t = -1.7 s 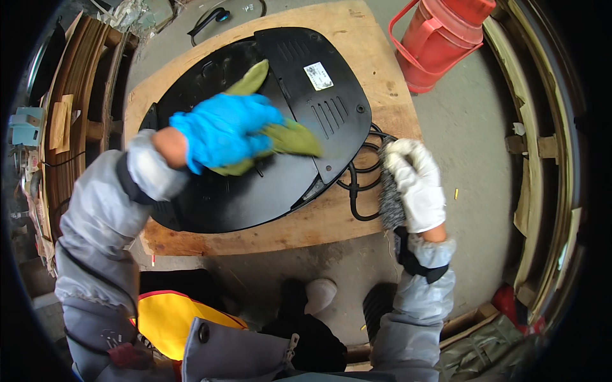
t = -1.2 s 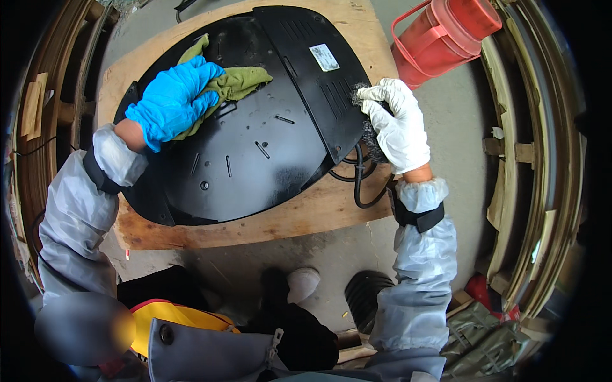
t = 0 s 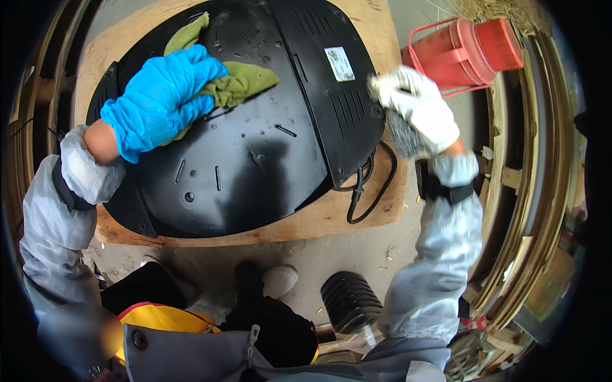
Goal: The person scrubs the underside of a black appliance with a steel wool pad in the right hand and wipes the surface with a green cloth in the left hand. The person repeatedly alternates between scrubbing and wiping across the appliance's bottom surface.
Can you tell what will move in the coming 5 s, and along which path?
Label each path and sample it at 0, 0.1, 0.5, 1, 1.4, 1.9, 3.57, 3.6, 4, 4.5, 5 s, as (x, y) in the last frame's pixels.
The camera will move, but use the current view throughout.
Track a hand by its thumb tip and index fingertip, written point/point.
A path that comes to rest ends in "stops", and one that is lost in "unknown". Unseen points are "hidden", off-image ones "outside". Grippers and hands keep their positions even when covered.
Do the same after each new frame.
green cloth: (229, 84) (230, 85) (234, 86) (237, 86) (241, 86) (242, 87) (248, 87) (247, 87) (251, 86) (252, 87) (258, 91)
steel wool pad: (400, 129) (401, 130) (398, 99) (389, 68) (374, 58) (348, 104) (374, 59) (373, 56) (373, 49) (375, 50) (349, 17)
left hand: (205, 102)/(219, 73) (207, 104)/(223, 73) (211, 105)/(226, 75) (214, 105)/(228, 75) (215, 106)/(229, 77) (216, 103)/(229, 74) (220, 104)/(236, 75) (220, 105)/(237, 75) (221, 101)/(236, 73) (221, 104)/(236, 80) (227, 108)/(240, 87)
right hand: (379, 92)/(371, 84) (382, 99)/(375, 91) (371, 64)/(364, 60) (362, 38)/(362, 36) (352, 28)/(356, 20) (338, 81)/(339, 78) (351, 27)/(366, 24) (347, 24)/(360, 20) (349, 13)/(363, 20) (345, 21)/(359, 21) (328, 4)/(336, 0)

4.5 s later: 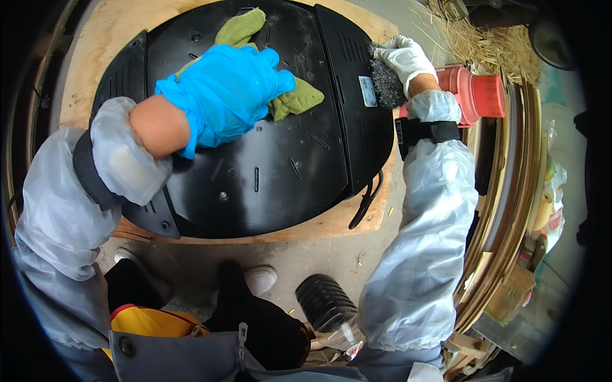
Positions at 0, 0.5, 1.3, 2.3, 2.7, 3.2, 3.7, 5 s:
green cloth: (294, 97) (296, 102) (297, 103) (281, 50) (375, 81) (360, 51) (167, 121) (169, 107)
steel wool pad: (385, 81) (369, 47) (348, 45) (367, 232) (302, 238) (299, 236) (355, 237) (301, 133)
left hand: (258, 105)/(279, 86) (262, 110)/(280, 94) (265, 110)/(286, 92) (286, 31)/(294, 6) (367, 89)/(375, 78) (336, 52)/(351, 42) (149, 97)/(179, 70) (143, 87)/(152, 60)
right hand: (367, 51)/(378, 52) (355, 30)/(362, 28) (330, 22)/(333, 21) (366, 201)/(371, 196) (312, 207)/(315, 204) (310, 204)/(316, 201) (374, 206)/(381, 209) (300, 114)/(297, 105)

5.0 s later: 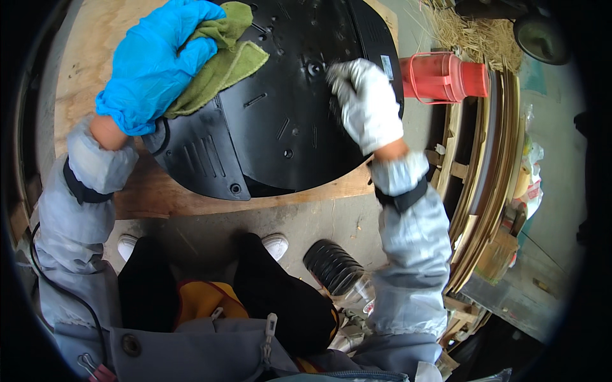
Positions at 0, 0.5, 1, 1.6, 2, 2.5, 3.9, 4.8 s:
green cloth: (222, 65) (223, 65) (224, 63) (219, 68) (218, 69) (207, 68) (218, 76) (223, 82)
steel wool pad: (336, 98) (347, 92) (336, 87) (332, 125) (356, 109) (297, 54) (304, 27) (295, 30)
left hand: (195, 42)/(208, 16) (198, 45)/(211, 18) (195, 44)/(211, 22) (190, 43)/(207, 18) (178, 43)/(196, 13) (166, 36)/(177, 5) (197, 117)/(206, 86) (201, 115)/(210, 91)
right hand: (336, 82)/(333, 75) (344, 69)/(345, 69) (334, 67)/(336, 67) (336, 107)/(332, 106) (347, 94)/(347, 89) (289, 32)/(290, 34) (299, 3)/(299, 3) (286, 2)/(289, 3)

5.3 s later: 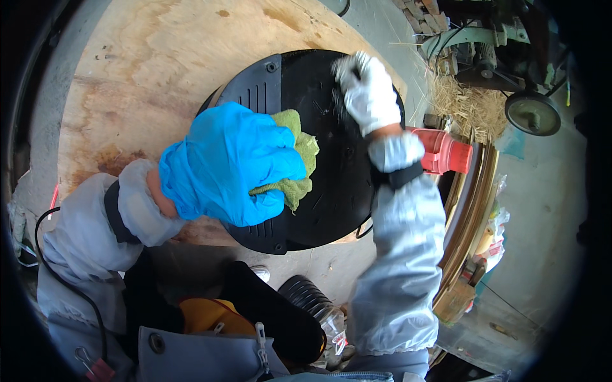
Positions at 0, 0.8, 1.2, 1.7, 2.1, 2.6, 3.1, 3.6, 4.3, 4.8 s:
green cloth: (299, 160) (296, 161) (293, 165) (289, 199) (290, 199) (291, 197) (295, 204) (313, 118) (323, 97) (347, 216)
steel wool pad: (339, 97) (346, 84) (345, 88) (311, 137) (322, 128) (290, 134) (334, 159) (341, 229) (349, 235) (348, 231)
left hand: (268, 190)/(285, 174) (270, 182)/(285, 167) (262, 190)/(275, 175) (267, 249)/(273, 235) (268, 241)/(267, 237) (272, 242)/(279, 229) (275, 230)/(283, 225) (288, 103)/(305, 101) (301, 116)/(320, 106) (338, 221)/(342, 216)
right hand: (343, 72)/(344, 75) (344, 53)/(347, 57) (342, 57)/(344, 58) (308, 117)/(311, 117) (317, 100)/(321, 102) (303, 98)/(307, 96) (338, 132)/(337, 134) (347, 210)/(347, 209) (363, 213)/(364, 208) (365, 219)/(363, 211)

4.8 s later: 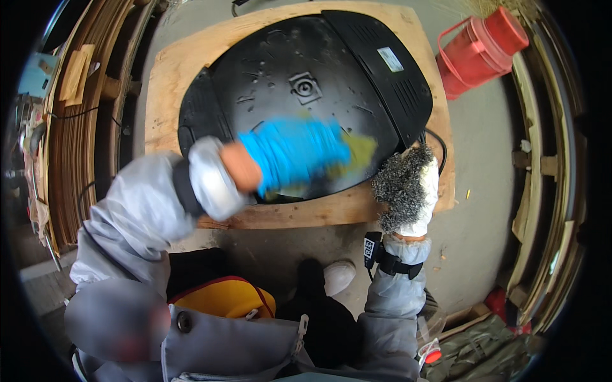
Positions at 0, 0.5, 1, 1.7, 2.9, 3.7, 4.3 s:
green cloth: (349, 158) (347, 105) (352, 104) (248, 95) (245, 114) stops
steel wool pad: (400, 188) (402, 208) (398, 211) (385, 117) (353, 115) (366, 102) (347, 113)
left hand: (336, 166)/(344, 159) (358, 143)/(382, 146) (366, 138)/(383, 135) (240, 85)/(252, 68) stops
right hand: (418, 165)/(411, 156) (425, 188)/(414, 177) (420, 194)/(410, 182) (373, 147)/(379, 119) (352, 119)/(356, 116) (366, 106)/(365, 104) (352, 108)/(355, 107)

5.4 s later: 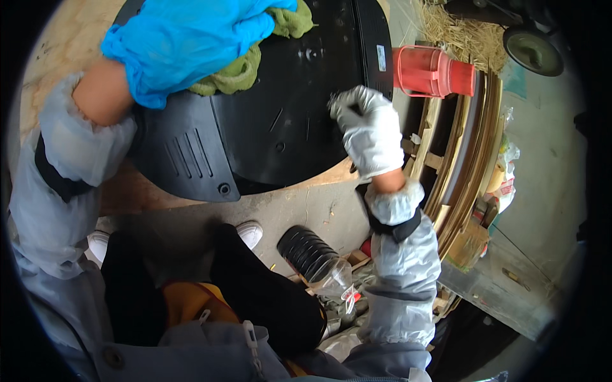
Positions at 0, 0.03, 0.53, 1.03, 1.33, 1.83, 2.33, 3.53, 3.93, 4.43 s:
green cloth: (239, 69) (240, 69) (238, 70) (240, 69) (239, 71) (239, 71) (241, 70) (241, 70) (239, 66) (309, 39)
steel wool pad: (335, 105) (339, 101) (348, 86) (348, 86) (342, 86) (349, 79) (356, 90) (337, 77) (309, 143) (333, 205)
left hand: (259, 23)/(282, 11) (258, 24)/(282, 12) (263, 23)/(286, 12) (263, 21)/(286, 11) (267, 19)/(291, 11) (269, 25)/(293, 11) (263, 26)/(284, 5) (263, 25)/(282, 16) (264, 30)/(279, 11) (257, 148)/(315, 69)
right hand: (341, 94)/(342, 97) (342, 92)/(345, 94) (343, 90)/(347, 94) (341, 87)/(344, 89) (343, 85)/(347, 87) (340, 81)/(342, 83) (341, 82)/(345, 84) (337, 74)/(342, 74) (305, 167)/(309, 136) (341, 196)/(348, 178)

